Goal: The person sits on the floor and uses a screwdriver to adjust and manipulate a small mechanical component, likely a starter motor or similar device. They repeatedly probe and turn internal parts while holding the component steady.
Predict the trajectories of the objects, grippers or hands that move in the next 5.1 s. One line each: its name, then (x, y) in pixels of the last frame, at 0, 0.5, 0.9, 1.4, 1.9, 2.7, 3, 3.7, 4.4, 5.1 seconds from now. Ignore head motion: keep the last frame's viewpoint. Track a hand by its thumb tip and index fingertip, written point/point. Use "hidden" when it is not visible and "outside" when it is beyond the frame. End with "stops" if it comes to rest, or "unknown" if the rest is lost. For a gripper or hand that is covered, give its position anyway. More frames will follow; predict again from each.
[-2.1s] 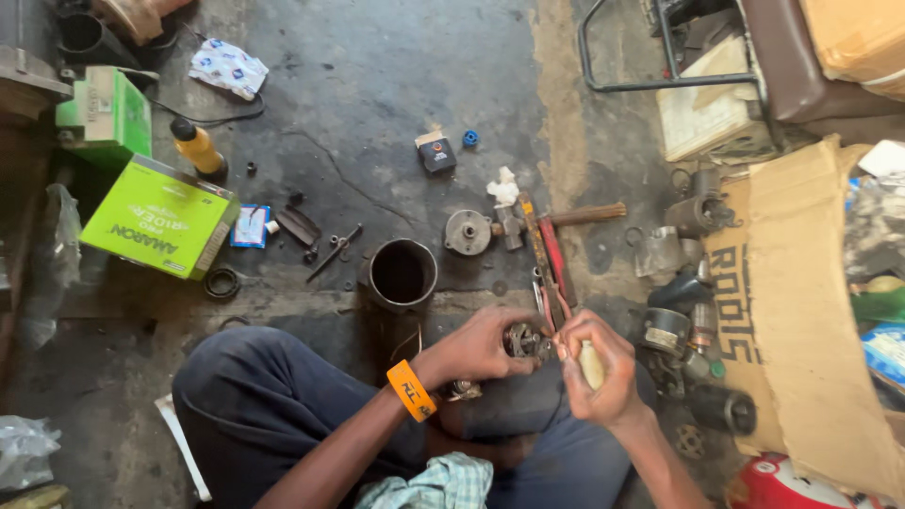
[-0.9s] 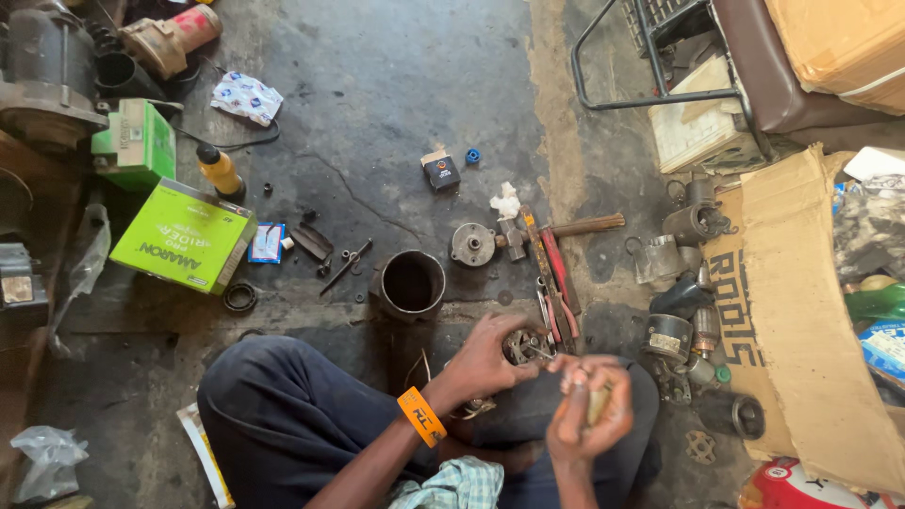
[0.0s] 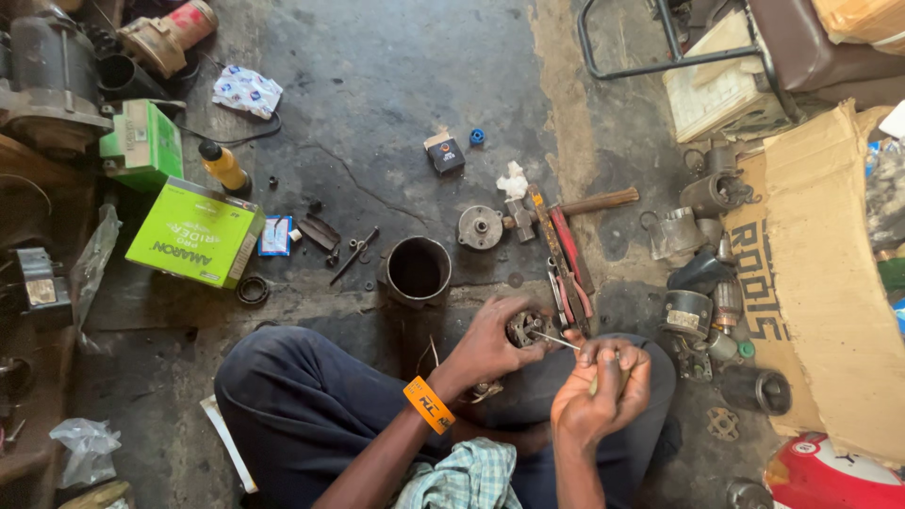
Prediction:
screwdriver with cream handle: (585, 353) (594, 348) (576, 356) (563, 361) (556, 361) (560, 360) (553, 352) (557, 387) (558, 378) (559, 357)
starter motor assembly with round brush holder: (526, 329) (524, 328) (524, 326) (517, 322) (513, 326) (513, 329) (513, 334) (515, 337) (513, 337) (507, 337)
left hand: (545, 351)/(543, 312) (543, 349)/(542, 310) (543, 346)/(545, 309) (536, 344)/(539, 309) (529, 347)/(532, 311) (527, 353)/(531, 313) (523, 360)/(529, 316) (525, 361)/(532, 324) (525, 364)/(534, 323) (518, 363)/(525, 322)
right hand: (602, 351)/(615, 364) (589, 348)/(593, 327) (568, 355)/(556, 350) (556, 354)/(547, 354) (548, 357)/(541, 357) (551, 355)/(544, 360) (540, 350)/(535, 361) (547, 376)/(544, 383) (547, 370)/(545, 382) (545, 352)/(548, 369)

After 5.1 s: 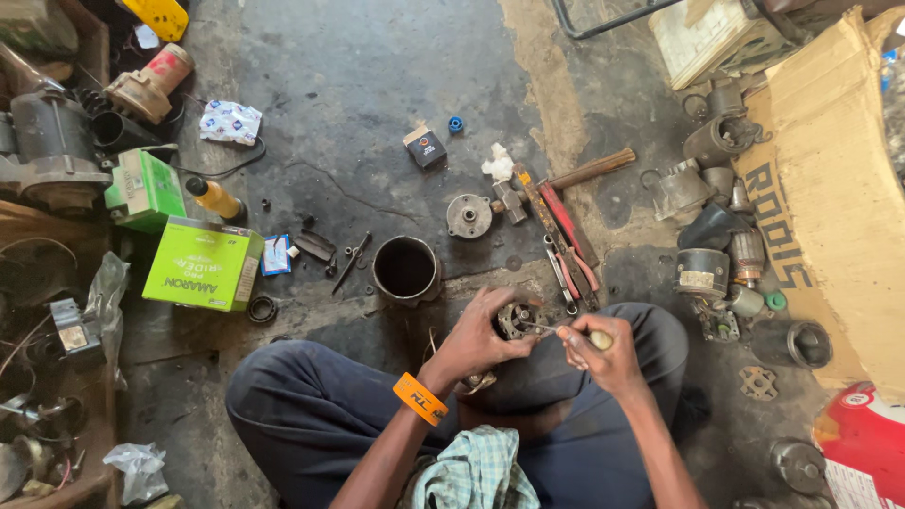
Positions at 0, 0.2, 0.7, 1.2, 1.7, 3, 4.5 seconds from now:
left hand: (530, 345)/(533, 303) (529, 346)/(534, 303) (534, 343)/(533, 305) (547, 344)/(548, 302) (555, 347)/(551, 297) (538, 345)/(541, 301) (529, 351)/(530, 311)
right hand: (562, 330)/(567, 347) (561, 328)/(566, 340) (563, 338)/(566, 354) (558, 350)/(549, 344) (559, 349)/(558, 336) (567, 334)/(565, 326) (562, 348)/(553, 340)

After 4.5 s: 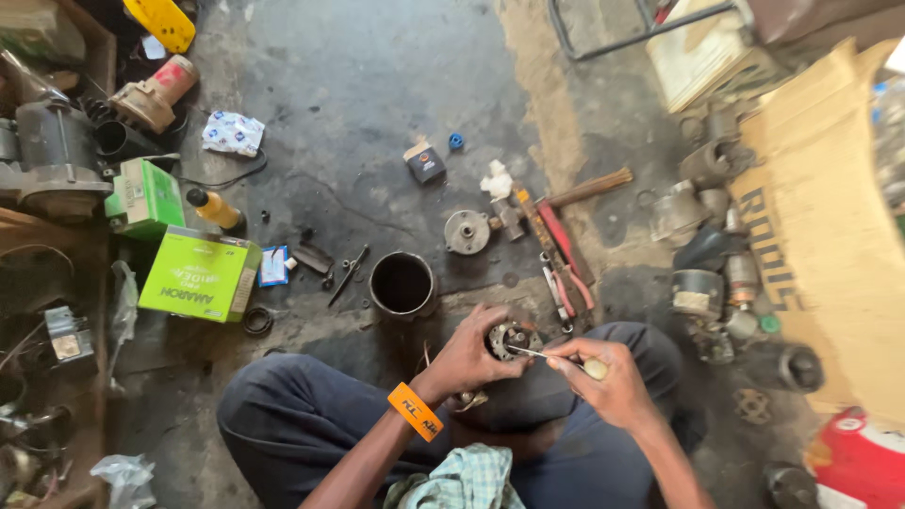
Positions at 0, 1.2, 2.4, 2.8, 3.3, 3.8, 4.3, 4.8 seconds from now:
screwdriver with cream handle: (566, 361) (580, 362) (563, 380) (568, 378) (597, 352) (590, 358) (573, 365) (609, 347)
starter motor assembly with round brush holder: (509, 342) (525, 332) (521, 332) (532, 340) (530, 338) (519, 335) (514, 336) (521, 331)
left hand: (524, 368)/(526, 328) (542, 356)/(541, 318) (536, 354)/(540, 308) (546, 364)/(549, 314) (545, 363)/(548, 316) (533, 363)/(538, 324) (527, 362)/(529, 322) (533, 360)/(537, 320)
right hand: (557, 366)/(548, 357) (568, 358)/(568, 347) (561, 374)/(560, 355) (558, 367)/(558, 346) (578, 351)/(580, 353) (577, 354)/(575, 348) (563, 360)/(565, 355) (587, 349)/(587, 341)

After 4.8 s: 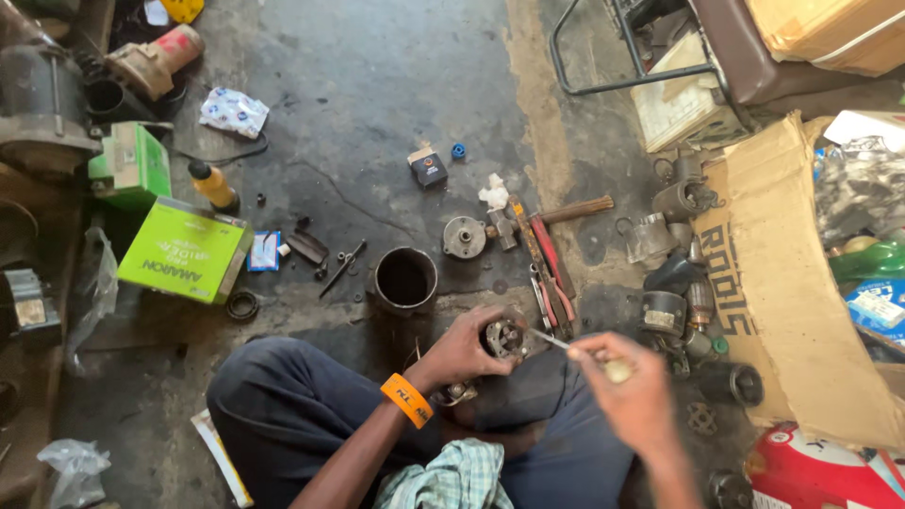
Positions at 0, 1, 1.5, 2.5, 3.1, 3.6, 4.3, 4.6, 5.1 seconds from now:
screwdriver with cream handle: (587, 356) (567, 374) (555, 383) (543, 384) (535, 371) (530, 368) (571, 353) (563, 344) (572, 331)
starter motor assembly with round brush holder: (503, 338) (510, 341) (508, 345) (492, 351) (484, 356) (485, 361) (496, 352) (516, 352) (528, 352)
left hand: (513, 366)/(519, 328) (519, 367)/(525, 329) (517, 369)/(524, 331) (504, 378)/(509, 340) (492, 385)/(499, 350) (497, 391)/(505, 353) (507, 380)/(513, 344) (526, 378)/(529, 334) (540, 380)/(541, 338)
right hand: (567, 356)/(567, 350) (559, 369)/(561, 361) (543, 379)/(546, 371) (531, 385)/(528, 381) (524, 377)/(519, 374) (526, 378)/(519, 377) (561, 357)/(561, 348) (558, 351)/(554, 339) (567, 338)/(563, 328)

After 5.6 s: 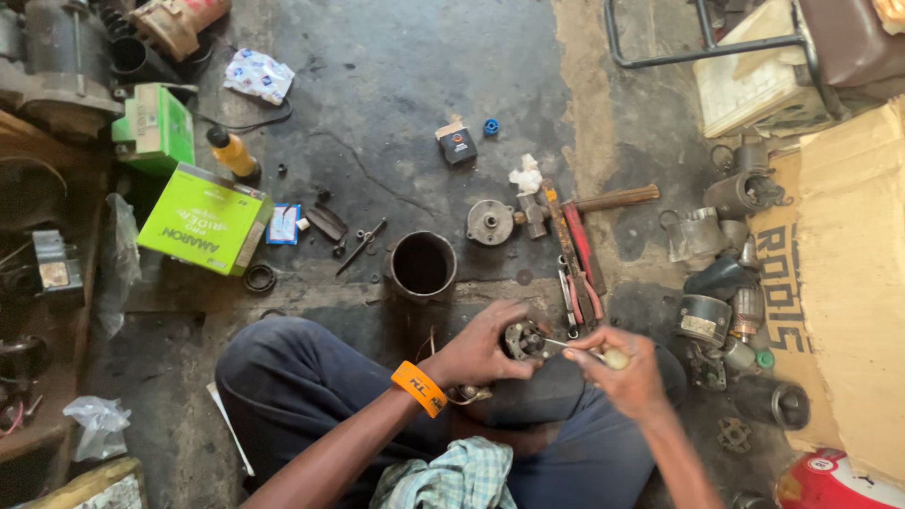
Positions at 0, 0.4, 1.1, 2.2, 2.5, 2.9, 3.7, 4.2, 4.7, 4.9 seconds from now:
screwdriver with cream handle: (590, 351) (574, 359) (591, 390) (525, 291) (528, 283) (559, 281) (572, 327) (555, 381) (543, 399) (528, 404)
starter motor assembly with round brush holder: (523, 341) (515, 340) (527, 350) (514, 327) (515, 324) (526, 307) (512, 339) (496, 356) (489, 364) (486, 359)
left hand: (534, 370)/(541, 331) (525, 367)/(531, 330) (536, 377)/(543, 339) (523, 354)/(494, 301) (538, 341)/(505, 287) (538, 336)/(532, 275) (516, 375)/(534, 312) (501, 387)/(517, 326) (493, 396)/(509, 333) (493, 394)/(504, 329)
right hand: (574, 356)/(571, 350) (559, 360)/(557, 353) (581, 382)/(582, 373) (503, 299)/(506, 293) (508, 280)/(518, 287) (544, 257)/(548, 261) (561, 328)/(562, 305) (542, 385)/(533, 364) (535, 400)/(524, 372) (518, 403)/(514, 372)

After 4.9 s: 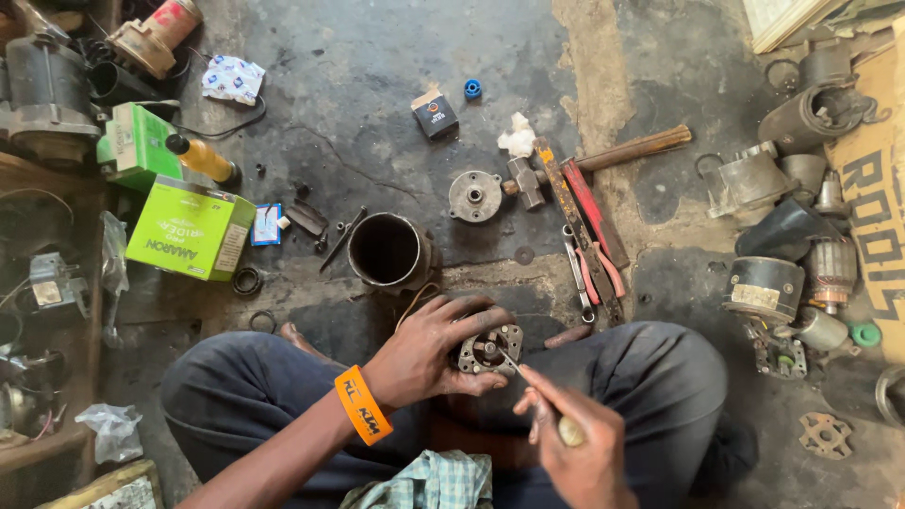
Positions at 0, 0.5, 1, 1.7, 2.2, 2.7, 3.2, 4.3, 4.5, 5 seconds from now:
screwdriver with cream handle: (546, 400) (523, 424) (530, 427) (589, 408) (602, 410) (620, 347) (627, 358) (638, 337) (619, 335) hidden
starter motor assembly with round brush holder: (489, 351) (487, 359) (501, 362) (529, 349) (535, 354) (543, 335) (547, 343) (578, 343) (572, 347) (581, 350)
left hand: (499, 391)/(508, 316) (499, 393)/(500, 320) (515, 392)/(506, 322) (551, 376)/(529, 307) (550, 387)/(539, 321) (555, 367)/(546, 298) (558, 382)/(562, 307) (579, 387)/(602, 312) (586, 387)/(588, 313) (594, 397)/(594, 325)
right hand: (535, 399)/(526, 364) (515, 413)/(513, 383) (522, 415)/(524, 385) (578, 405)/(574, 376) (591, 402)/(586, 378) (609, 356)/(594, 330) (631, 371)/(602, 343) (631, 357)/(622, 335) (612, 353)/(597, 333) (606, 345)/(581, 327)

